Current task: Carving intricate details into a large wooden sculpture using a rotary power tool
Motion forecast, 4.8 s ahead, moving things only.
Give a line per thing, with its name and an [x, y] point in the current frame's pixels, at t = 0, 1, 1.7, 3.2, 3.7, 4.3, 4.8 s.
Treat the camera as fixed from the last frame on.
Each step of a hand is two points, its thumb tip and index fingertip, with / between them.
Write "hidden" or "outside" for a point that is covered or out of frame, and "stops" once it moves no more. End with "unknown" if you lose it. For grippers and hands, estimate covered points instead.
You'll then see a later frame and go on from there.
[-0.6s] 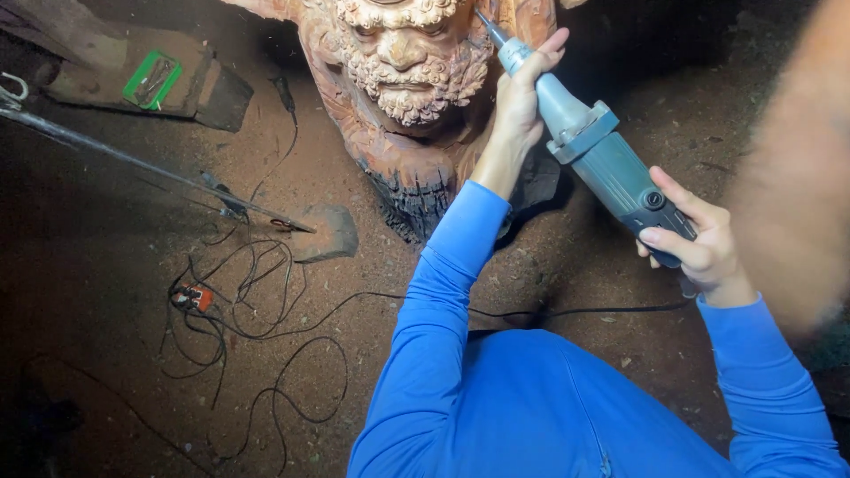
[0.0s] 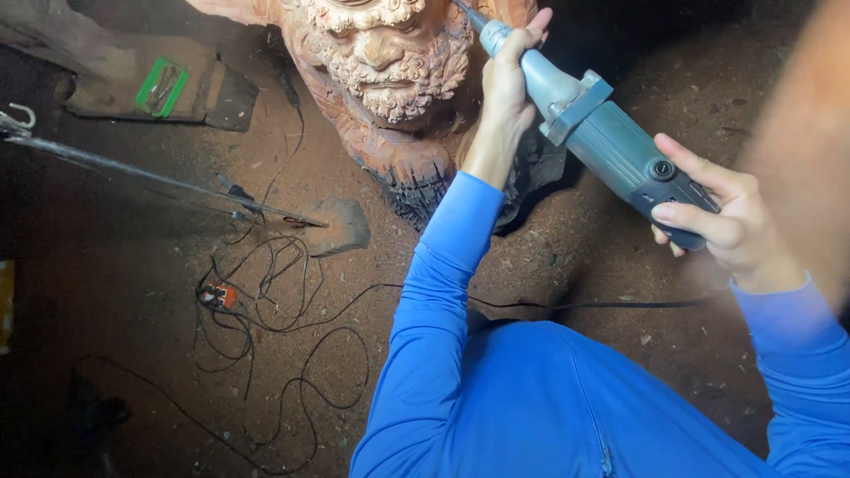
gray-green rotary power tool: [590, 125] [568, 128] [569, 132] [556, 139] [557, 138] [558, 138] [548, 121]
left hand: [536, 36]/[542, 18] [534, 35]/[545, 30] [535, 39]/[531, 42] [526, 47]/[538, 33] [526, 49]/[542, 29] [526, 45]/[539, 34] [525, 17]/[540, 17]
right hand: [659, 210]/[659, 135] [618, 215]/[625, 151] [620, 218]/[626, 155] [601, 230]/[614, 166] [604, 226]/[617, 163] [605, 224]/[616, 160] [584, 214]/[602, 150]

